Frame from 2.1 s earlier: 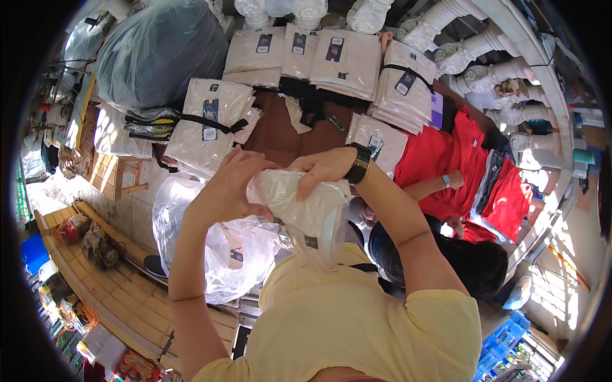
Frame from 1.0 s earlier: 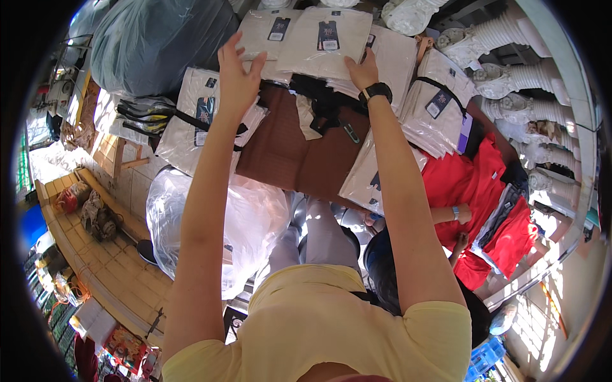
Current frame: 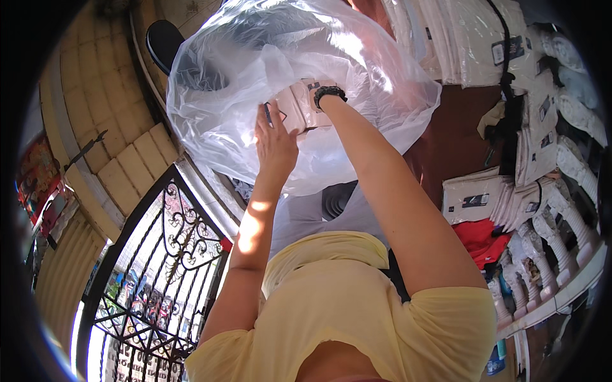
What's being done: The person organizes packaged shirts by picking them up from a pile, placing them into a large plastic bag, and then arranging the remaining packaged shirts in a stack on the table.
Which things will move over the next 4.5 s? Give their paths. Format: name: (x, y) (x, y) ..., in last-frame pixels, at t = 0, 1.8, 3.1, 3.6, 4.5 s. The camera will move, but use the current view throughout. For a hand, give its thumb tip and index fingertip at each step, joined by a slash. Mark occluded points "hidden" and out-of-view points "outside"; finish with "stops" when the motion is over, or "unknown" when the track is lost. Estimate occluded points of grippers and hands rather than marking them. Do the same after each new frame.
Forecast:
packaged cream shirt: (304, 103) (386, 152) (510, 157) (448, 187) (546, 108)
left hand: (293, 126)/(275, 102) (362, 161)/(366, 141) (473, 135)/(457, 91) (479, 192)/(477, 171) (376, 135)/(368, 125)
right hand: (312, 103)/(315, 100) (418, 213)/(431, 178) (541, 202)/(544, 169) (506, 197)/(489, 175) (543, 131)/(550, 136)

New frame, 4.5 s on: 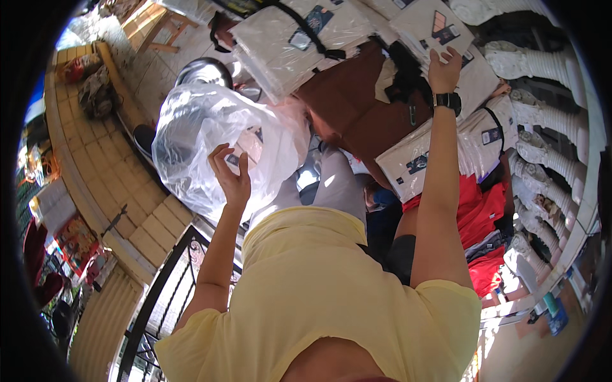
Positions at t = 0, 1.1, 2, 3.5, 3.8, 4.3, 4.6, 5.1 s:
packaged cream shirt: hidden (283, 145) (247, 158) (448, 40) (428, 35) stops
packaged cream shirt: hidden hidden hidden hidden (248, 150) (248, 150) (269, 150) (237, 150)
left hand: (243, 154)/(233, 151) (279, 206)/(278, 197) (215, 194)/(213, 172) (414, 151)/(421, 139) (291, 169)/(281, 162) (297, 208)/(297, 196) (303, 215)/(306, 205) (283, 202)/(275, 186)
right hand: (431, 53)/(447, 52) (276, 147)/(289, 139) (300, 209)/(274, 172) (492, 45)/(485, 44) (407, 37)/(414, 28) (262, 149)/(267, 146) (264, 166)/(274, 163) (240, 157)/(248, 156)

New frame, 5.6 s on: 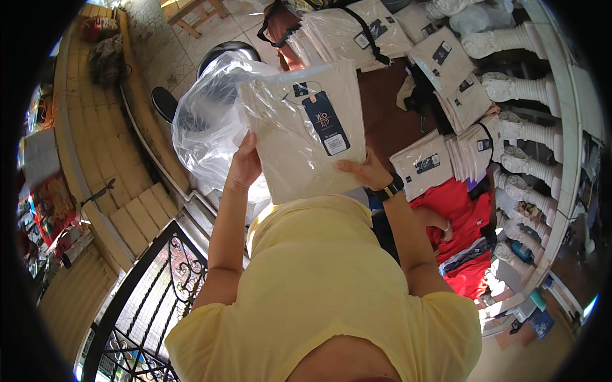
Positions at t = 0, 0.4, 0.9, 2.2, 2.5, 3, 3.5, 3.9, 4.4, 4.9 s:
packaged cream shirt: (306, 129) (363, 122) (381, 124) (418, 111) (402, 108) (376, 121) (367, 125) (368, 123) (388, 125) (402, 120)
left hand: (250, 131)/(267, 120) (318, 111)/(321, 99) (345, 107)/(348, 105) (398, 94)/(397, 94) (388, 95)/(385, 92) (376, 107)/(372, 105) (373, 108)/(369, 106) (375, 107)/(371, 104) (386, 106)/(382, 105) (398, 106)/(395, 92)
right hand: (338, 166)/(334, 152) (369, 165)/(370, 150) (379, 162)/(380, 147) (420, 141)/(416, 135) (428, 130)/(425, 126) (378, 149)/(381, 147) (368, 155)/(374, 152) (369, 154)/(375, 151) (399, 144)/(397, 144) (407, 137)/(410, 133)

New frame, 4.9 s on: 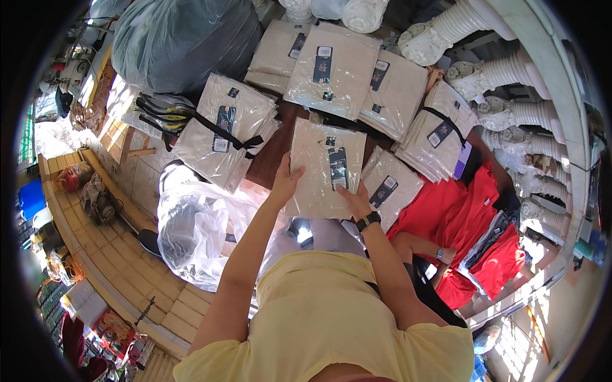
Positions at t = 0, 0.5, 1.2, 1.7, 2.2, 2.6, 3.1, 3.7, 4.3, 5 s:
packaged cream shirt: (325, 170) (319, 185) (303, 153) stops
packaged cream shirt: hidden hidden (245, 223) (245, 223) (260, 220) (241, 228) (221, 255) (251, 248) (274, 222) (275, 211)
left hand: (304, 168)/(298, 151) (295, 179)/(288, 161) (218, 263)/(210, 257) (263, 274)/(256, 258) (276, 280)/(275, 269) (252, 280)/(244, 273) (212, 273)/(204, 257) (224, 265)/(220, 247) (252, 241)/(253, 227) (260, 220)/(258, 207)
right hand: (338, 186)/(345, 174) (331, 199)/(331, 189) (253, 207)/(253, 193) (243, 217)/(244, 214) (264, 224)/(274, 213) (240, 228)/(249, 223) (248, 281)/(241, 257) (280, 274)/(277, 250) (299, 253)/(302, 223) (352, 218)/(366, 201)

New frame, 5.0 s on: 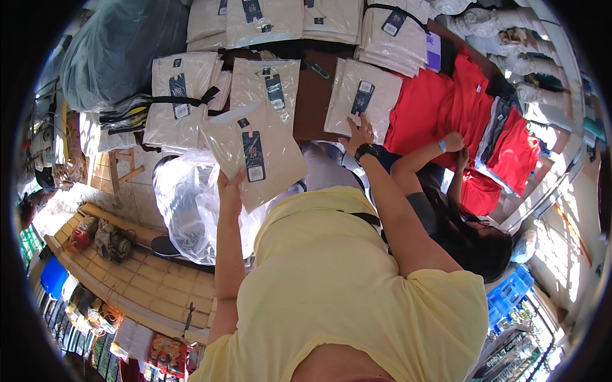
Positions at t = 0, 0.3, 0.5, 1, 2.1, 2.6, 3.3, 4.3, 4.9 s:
packaged cream shirt: (254, 155) (260, 155) (268, 150) (313, 135) (363, 101) stops
packaged cream shirt: hidden hidden hidden hidden (229, 203) (258, 179) (250, 181) (210, 247) (207, 228)
left hand: (243, 169)/(238, 158) (249, 168)/(243, 158) (257, 163)/(252, 152) (296, 142)/(293, 129) (263, 228)/(247, 222) (294, 239)/(291, 226) (278, 236)/(266, 219) (214, 257)/(207, 246) (211, 239)/(202, 227)
right hand: (342, 140)/(349, 118) (339, 142)/(346, 121) (336, 135)/(346, 117) (336, 137)/(337, 130) (237, 174)/(232, 170) (265, 173)/(268, 162) (250, 183)/(255, 179) (226, 223)/(220, 209) (231, 210)/(221, 176)

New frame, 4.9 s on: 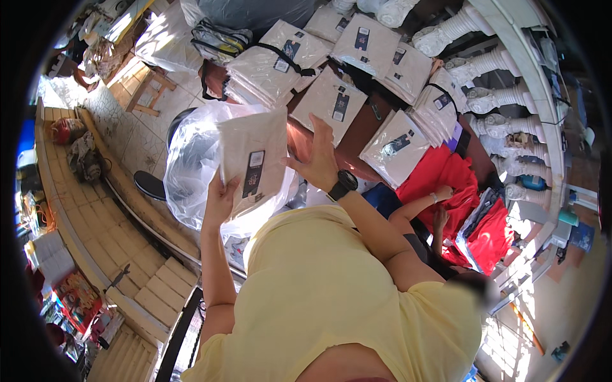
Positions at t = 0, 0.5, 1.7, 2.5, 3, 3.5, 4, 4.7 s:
packaged cream shirt: (252, 160) (288, 159) (351, 126) (384, 58) (370, 43) (371, 52) stops
packaged cream shirt: hidden hidden hidden hidden (246, 170) (246, 170) (258, 178) (220, 180)
left hand: (238, 178)/(236, 163) (299, 161)/(317, 149) (336, 132)/(330, 128) (316, 141)/(316, 142) (297, 156)/(292, 151) (285, 202)/(287, 183) (308, 225)/(310, 208) (237, 183)/(234, 191)
right hand: (286, 158)/(305, 121) (327, 172)/(324, 156) (379, 136)/(382, 122) (408, 64)/(410, 54) (347, 37)/(366, 28) (255, 166)/(254, 165) (261, 185)/(260, 186) (252, 209)/(250, 205)

